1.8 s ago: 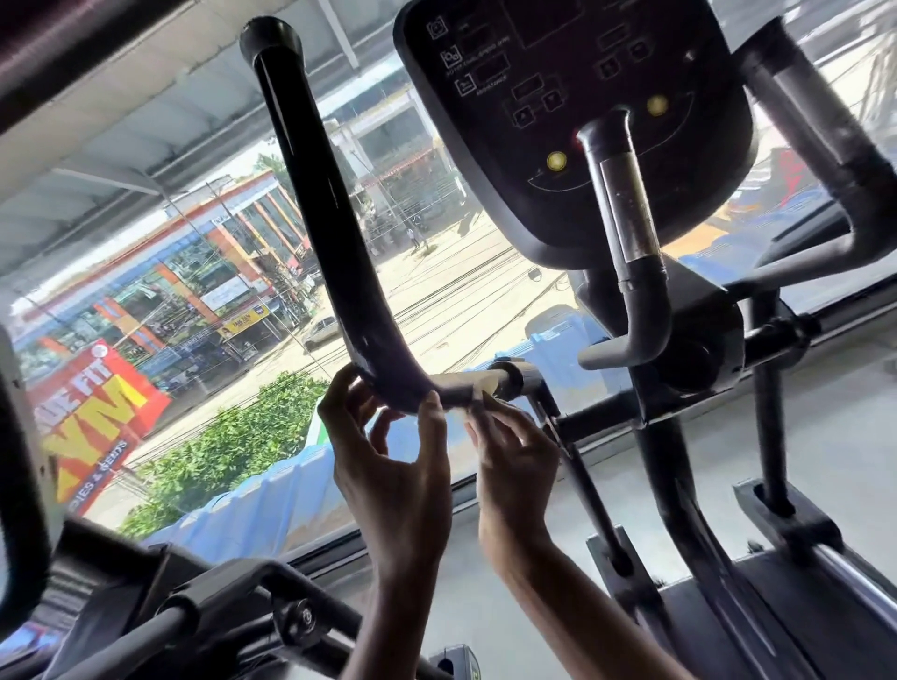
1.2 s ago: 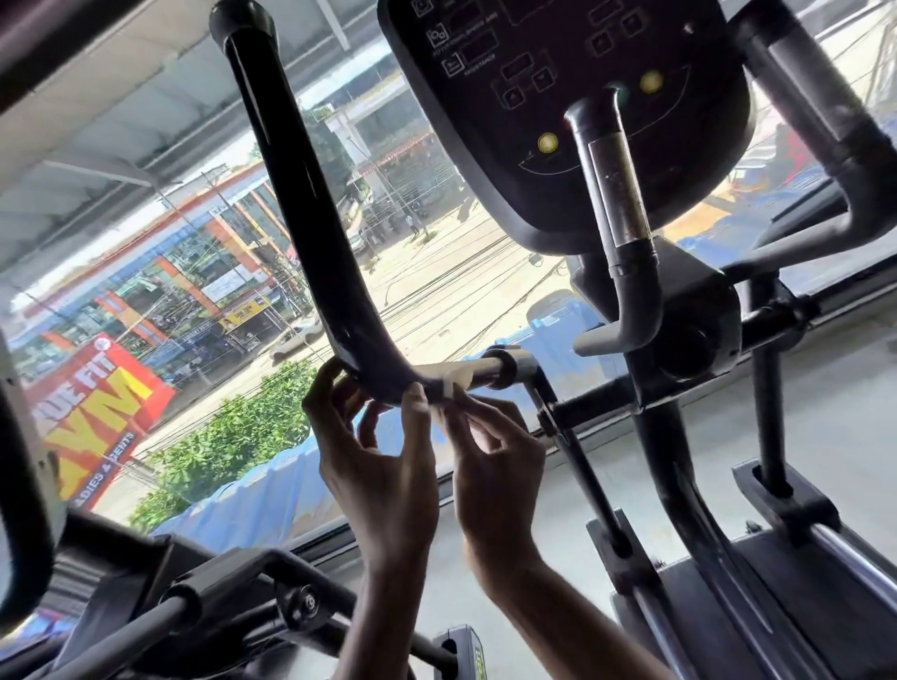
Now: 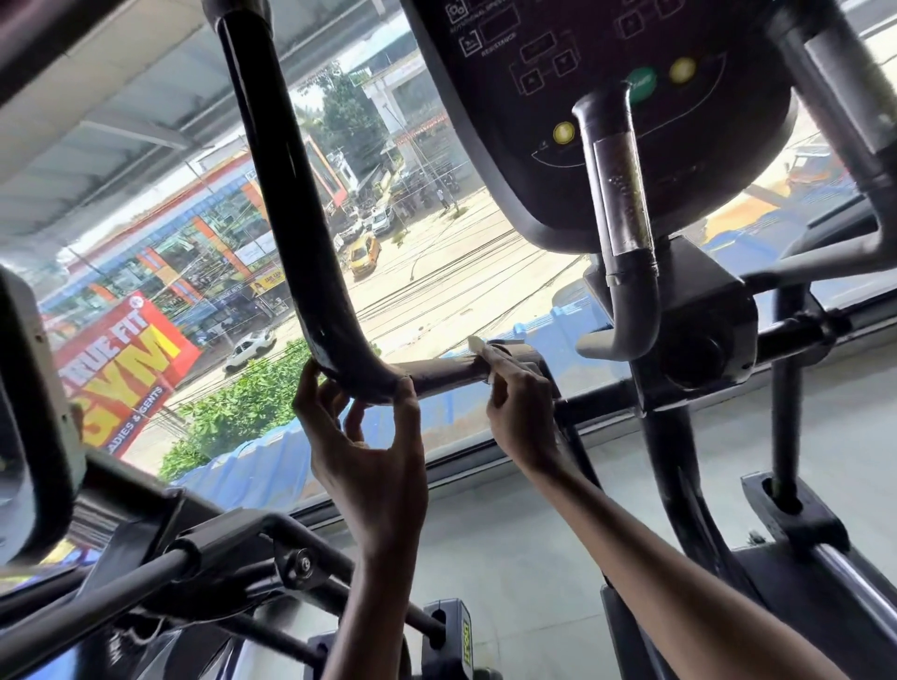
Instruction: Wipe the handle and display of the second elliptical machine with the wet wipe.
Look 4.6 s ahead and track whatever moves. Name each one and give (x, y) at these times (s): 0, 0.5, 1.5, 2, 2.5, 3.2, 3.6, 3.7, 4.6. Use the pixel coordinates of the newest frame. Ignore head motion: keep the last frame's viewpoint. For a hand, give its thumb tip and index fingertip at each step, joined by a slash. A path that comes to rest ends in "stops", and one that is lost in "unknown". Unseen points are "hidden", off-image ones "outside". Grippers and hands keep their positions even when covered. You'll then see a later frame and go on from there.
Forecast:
white wet wipe: (479, 348) (486, 346) (386, 354) (356, 293) (321, 221) (282, 96) outside (273, 30) (413, 365)
left hand: (403, 386)/(325, 356) (406, 387)/(326, 354) (340, 393)/(297, 345) unknown
right hand: (494, 373)/(473, 336) (512, 381)/(490, 340) (417, 377)/(402, 350) unknown

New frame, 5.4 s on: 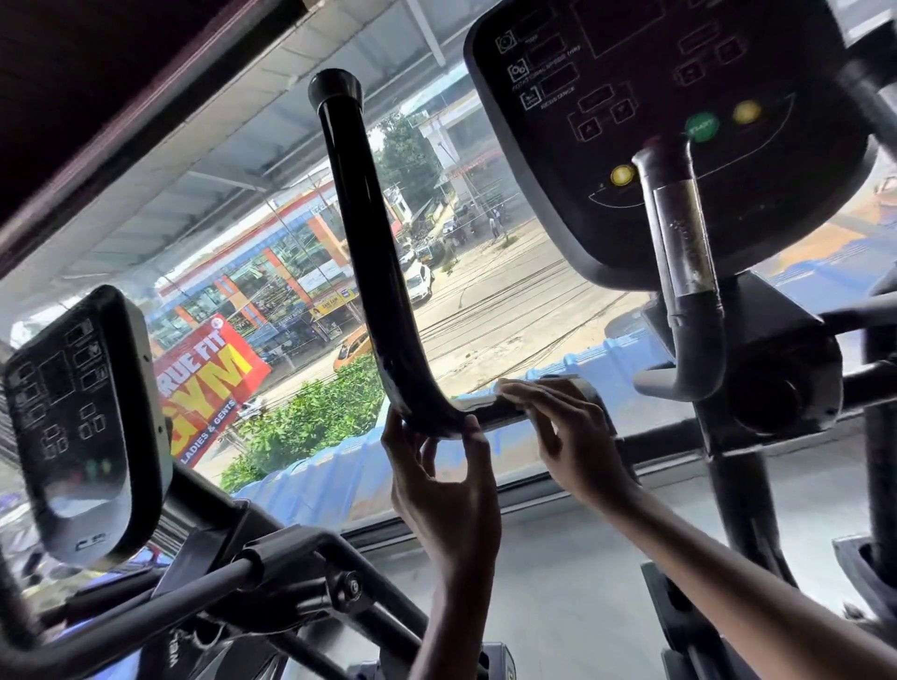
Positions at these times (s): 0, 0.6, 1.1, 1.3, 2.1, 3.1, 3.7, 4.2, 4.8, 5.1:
white wet wipe: (502, 388) (504, 387) (564, 418) (535, 458) (463, 536) (471, 426) (502, 410) (500, 409) (488, 413) (478, 399)
left hand: (470, 418)/(412, 390) (466, 422)/(414, 395) (459, 438)/(407, 406) (467, 467)/(452, 439) (437, 524)/(451, 522) (465, 432)/(469, 418) (509, 432)/(496, 399) (515, 444)/(498, 405) (508, 446)/(484, 405) (487, 453)/(473, 406)
right hand: (537, 404)/(514, 385) (529, 412)/(509, 385) (574, 419)/(564, 405) (550, 458)/(534, 447) (469, 507)/(478, 507) (428, 445)/(486, 396) (426, 432)/(457, 407) (428, 433)/(445, 428) (425, 433)/(442, 431) (428, 432)/(452, 426)

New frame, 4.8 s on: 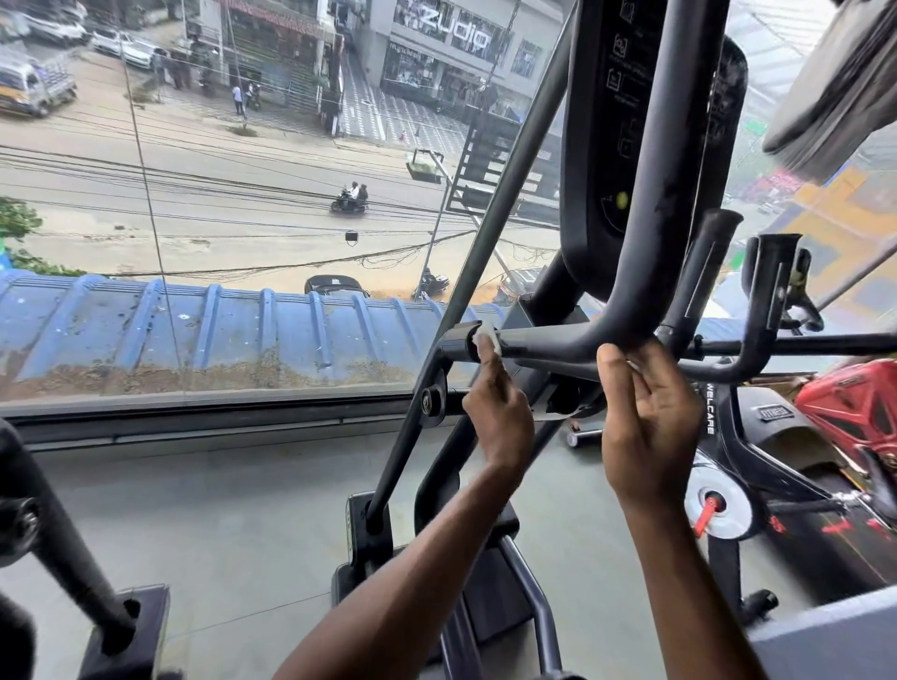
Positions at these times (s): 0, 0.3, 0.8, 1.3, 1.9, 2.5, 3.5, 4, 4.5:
white wet wipe: (486, 339) (531, 326) (560, 322) (525, 330) (603, 304) (617, 346) (603, 296) (637, 203) (647, 166)
left hand: (499, 378)/(483, 330) (512, 381)/(515, 330) (520, 378)/(530, 330) (515, 389)/(518, 333) (582, 382)/(588, 313) (565, 353)/(607, 335) (601, 345)/(591, 328) (630, 319)/(618, 275) (652, 281)/(644, 240)
right hand: (612, 351)/(596, 352) (613, 350)/(597, 350) (615, 347)/(630, 322) (614, 349)/(682, 307) (664, 367)/(686, 304) (615, 358)/(628, 302) (624, 290)/(628, 280) (653, 197)/(653, 182) (642, 164)/(635, 149)

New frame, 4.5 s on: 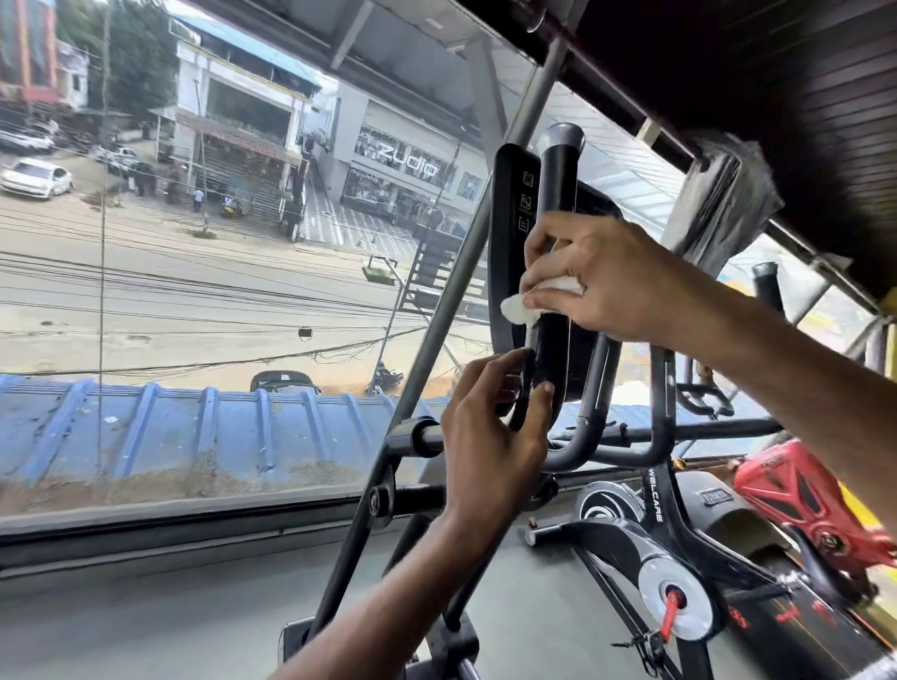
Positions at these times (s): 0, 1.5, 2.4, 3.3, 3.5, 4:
white wet wipe: (530, 301) (538, 180) (520, 286) (555, 133) (548, 138) (594, 290)
left hand: (542, 384)/(534, 353) (553, 300)/(540, 270) (547, 334)/(534, 323) (557, 316)/(541, 285) (559, 315)/(543, 286) (560, 339)/(550, 308)
right hand: (526, 301)/(521, 290) (535, 192)/(532, 186) (511, 281)/(513, 280) (542, 146)/(547, 128) (547, 152)/(554, 133) (593, 290)/(596, 287)

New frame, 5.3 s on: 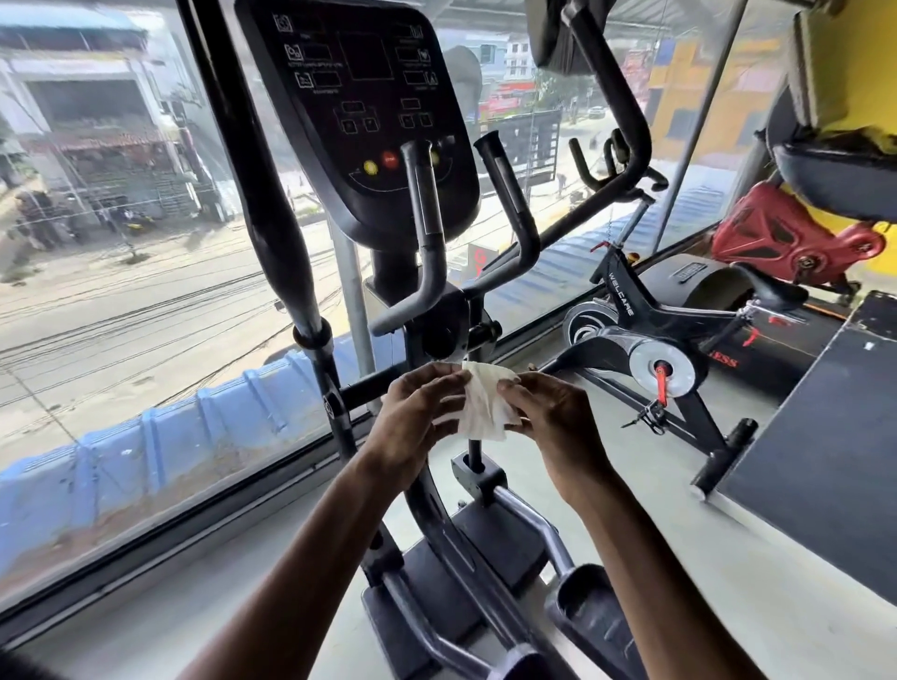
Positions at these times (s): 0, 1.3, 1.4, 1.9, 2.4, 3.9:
white wet wipe: (485, 400) (462, 376) (462, 371) (448, 371) (447, 374) (449, 234)
left hand: (470, 374)/(474, 377) (452, 379)/(442, 384) (450, 376)/(444, 373) (433, 367)/(428, 357) (431, 366)/(430, 361) (411, 250)/(418, 240)
right hand: (497, 387)/(493, 392) (467, 363)/(474, 339) (469, 355)/(476, 333) (454, 372)/(452, 344) (454, 370)/(455, 361) (452, 230)/(457, 223)

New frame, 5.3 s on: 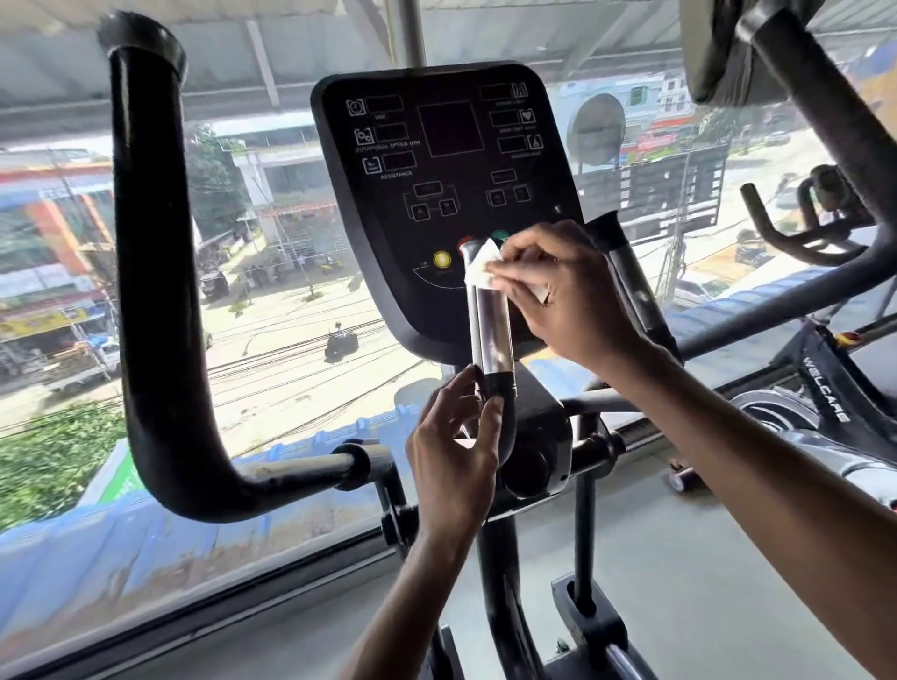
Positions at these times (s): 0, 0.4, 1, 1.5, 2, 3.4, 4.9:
white wet wipe: (489, 266) (458, 243) (471, 372) (488, 210) (466, 239) (486, 437) (468, 480)
left hand: (495, 401)/(478, 367) (496, 401)/(479, 371) (499, 403)/(492, 392) (498, 402)/(492, 376) (498, 400)/(489, 376) (421, 379)/(476, 388) (511, 460)/(491, 432)
right hand: (492, 283)/(486, 272) (475, 247)/(471, 245) (486, 373)/(487, 368) (499, 220)/(491, 220) (475, 235)/(471, 232) (506, 446)/(499, 434) (468, 474)/(463, 471)

